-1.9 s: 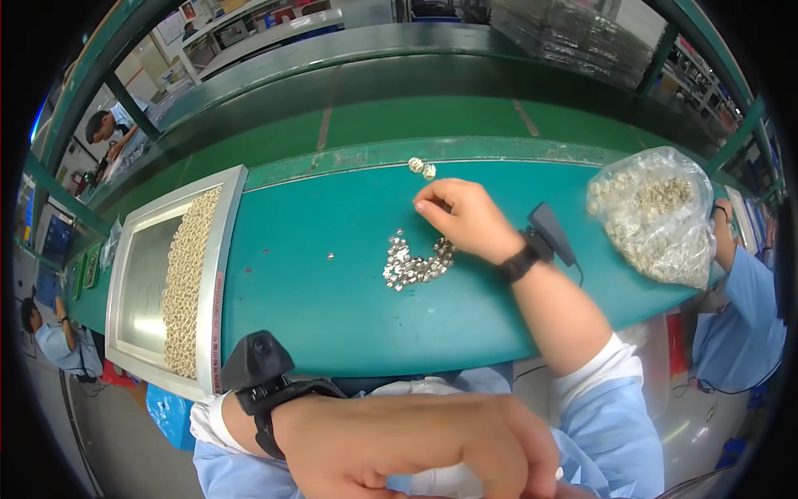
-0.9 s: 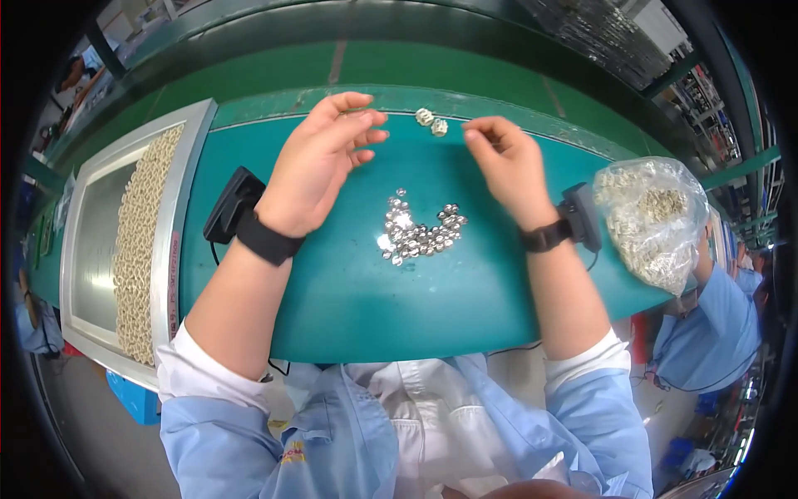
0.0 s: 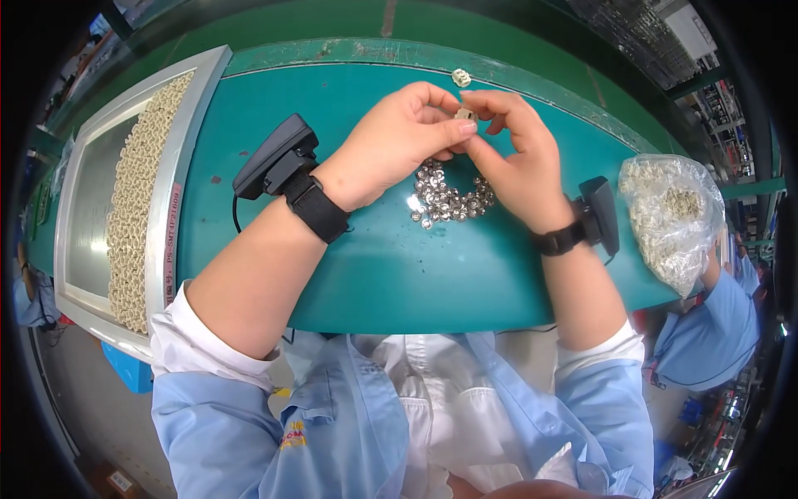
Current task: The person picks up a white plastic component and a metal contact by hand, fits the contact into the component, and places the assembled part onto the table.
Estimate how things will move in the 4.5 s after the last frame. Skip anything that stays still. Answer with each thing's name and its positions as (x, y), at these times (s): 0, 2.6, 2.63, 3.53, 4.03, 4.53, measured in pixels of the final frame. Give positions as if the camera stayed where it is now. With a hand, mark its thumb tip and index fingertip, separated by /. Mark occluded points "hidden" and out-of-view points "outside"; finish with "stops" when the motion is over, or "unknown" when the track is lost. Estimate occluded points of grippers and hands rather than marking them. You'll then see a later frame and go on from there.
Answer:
left hand: (464, 122)/(461, 118) (453, 107)/(455, 103) stops
right hand: (469, 133)/(469, 98) (477, 144)/(469, 141) (478, 143)/(470, 140) (474, 143)/(469, 137) (473, 143)/(471, 143) (472, 145)/(465, 141)

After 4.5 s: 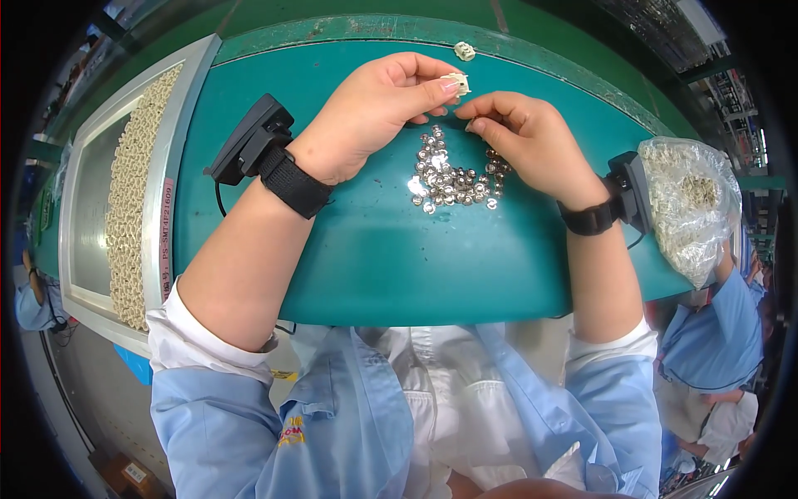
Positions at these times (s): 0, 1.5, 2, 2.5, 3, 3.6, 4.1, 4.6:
white plastic component: (456, 85) (467, 101) (469, 95) (475, 104) stops
small metal contact: (469, 126) (479, 100) (480, 96) (487, 106) (485, 111) (489, 103) (484, 103) (482, 107)
left hand: (455, 83)/(458, 79) (462, 98)/(471, 91) (463, 97)/(465, 85) (470, 109)/(471, 96) (470, 112)/(471, 99) (466, 107)/(466, 97) (469, 98)/(479, 92) (470, 96)/(480, 89)
right hand: (476, 122)/(469, 118) (491, 99)/(483, 103) (492, 95)/(483, 96) (497, 101)/(492, 103) (496, 108)/(497, 111) (497, 103)/(492, 102) (496, 104)/(489, 103) (489, 106)/(484, 107)

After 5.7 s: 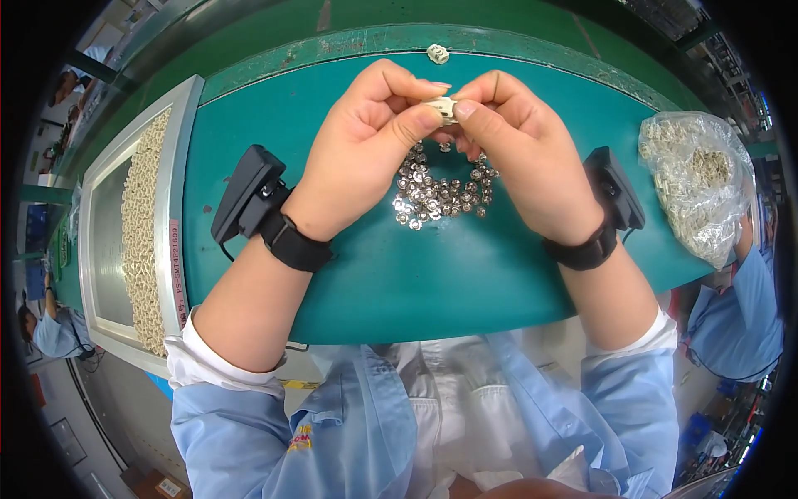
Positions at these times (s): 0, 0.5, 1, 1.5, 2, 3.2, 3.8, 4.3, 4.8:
white plastic component: (441, 110) (443, 124) (444, 120) (450, 100) (373, 59) (121, 295) (123, 292) hidden hidden
white plastic component: (438, 54) (438, 54) (438, 54) (438, 54) (438, 54) (438, 54) (438, 54) (438, 54) (424, 72)
left hand: (435, 114)/(442, 93) (438, 128)/(440, 107) (432, 123)/(442, 74) (452, 118)/(459, 85) (392, 75)/(383, 51) (121, 294)/(117, 289) (119, 291)/(120, 284) (243, 156)/(250, 136) (436, 57)/(445, 49)
right hand: (463, 105)/(457, 107) (461, 118)/(462, 121) (466, 136)/(445, 106) (478, 100)/(481, 97) (462, 99)/(464, 103) unknown

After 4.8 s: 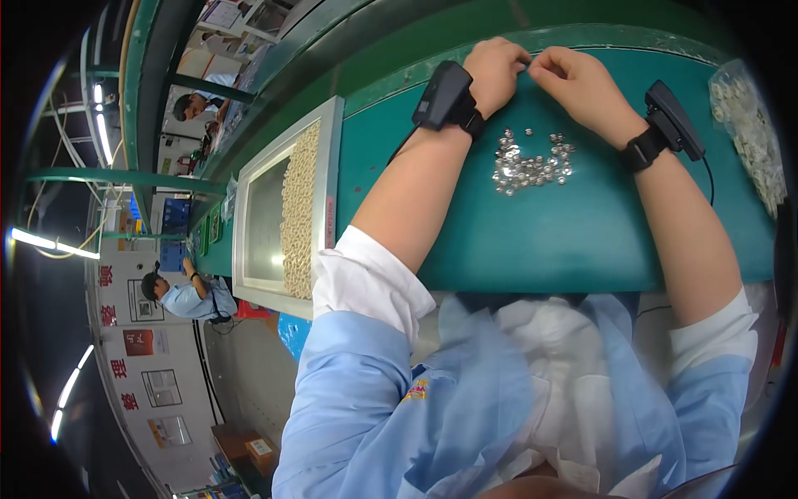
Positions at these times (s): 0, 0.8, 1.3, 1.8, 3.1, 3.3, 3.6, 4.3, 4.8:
white plastic component: (504, 75) (492, 105) (498, 102) (498, 100) (502, 104) (511, 110) (505, 106) (498, 104) (505, 110)
small metal contact: (529, 131) hidden hidden hidden (518, 108) (514, 101) (512, 100) (512, 103) (512, 108)
left hand: (517, 62)/(523, 53) (481, 88)/(495, 89) (488, 92)/(497, 90) (490, 95)/(494, 87) (488, 94)/(501, 94) (496, 98)/(509, 97) (490, 95)/(504, 95) (494, 95)/(516, 93) (485, 92)/(504, 104)
right hand: (534, 71)/(539, 72) (541, 137)/(544, 127) (554, 136)/(557, 126) (537, 120)/(536, 115) (520, 94)/(521, 100) (518, 97)/(520, 104) (517, 96)/(523, 103) (518, 101)/(526, 108) (518, 103)/(524, 109)

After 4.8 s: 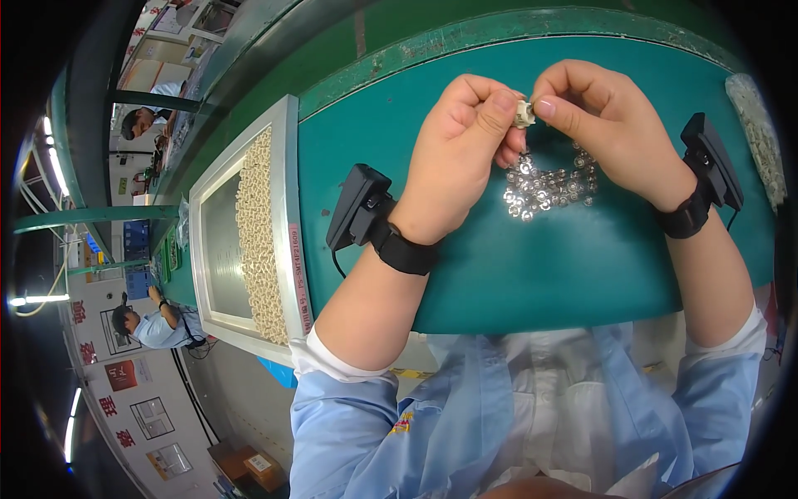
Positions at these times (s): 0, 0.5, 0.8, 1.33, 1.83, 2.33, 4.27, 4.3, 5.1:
white plastic component: (524, 114) (522, 124) (523, 126) (521, 122) (517, 119) (519, 106) (234, 263) (238, 261) (231, 275)
small metal contact: (532, 111) (531, 123) (528, 127) (527, 123) (522, 122) (526, 104) hidden hidden hidden
left hand: (499, 88)/(520, 104) (504, 95)/(519, 112) (509, 100)/(517, 117) (503, 96)/(513, 112) (496, 93)/(513, 105) (511, 103)/(529, 88) (239, 265)/(229, 253) (243, 265)/(234, 254) (235, 276)/(227, 269)
right hand: (540, 105)/(543, 111) (538, 122)/(546, 124) (534, 126)/(544, 124) (535, 123)/(538, 120) (534, 125)/(535, 120) (539, 101)/(550, 105) (529, 103)/(537, 105) stops

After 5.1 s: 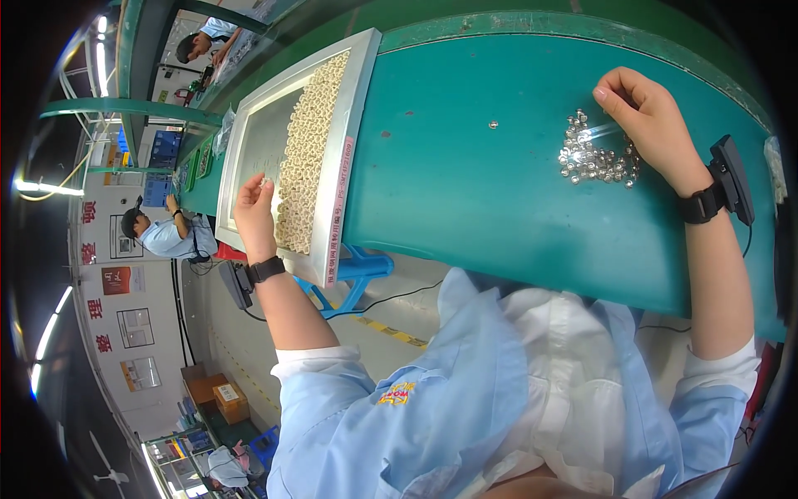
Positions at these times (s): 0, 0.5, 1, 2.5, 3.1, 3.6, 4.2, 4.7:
white plastic component: (266, 181) (266, 206) (275, 207) hidden hidden hidden hidden hidden
left hand: (270, 182)/(263, 174) (268, 207)/(262, 202) (273, 209)/(271, 206) (265, 203)/(265, 210) (511, 83)/(513, 74) (564, 72)/(563, 66) (583, 90)/(585, 87) (582, 82)/(583, 81)
right hand: (598, 93)/(606, 100) (599, 92)/(606, 101) (600, 93)/(607, 101) (596, 97)/(605, 105) (600, 97)/(605, 101) (600, 101)/(605, 107) (605, 102)/(608, 107) (625, 82)/(627, 86)

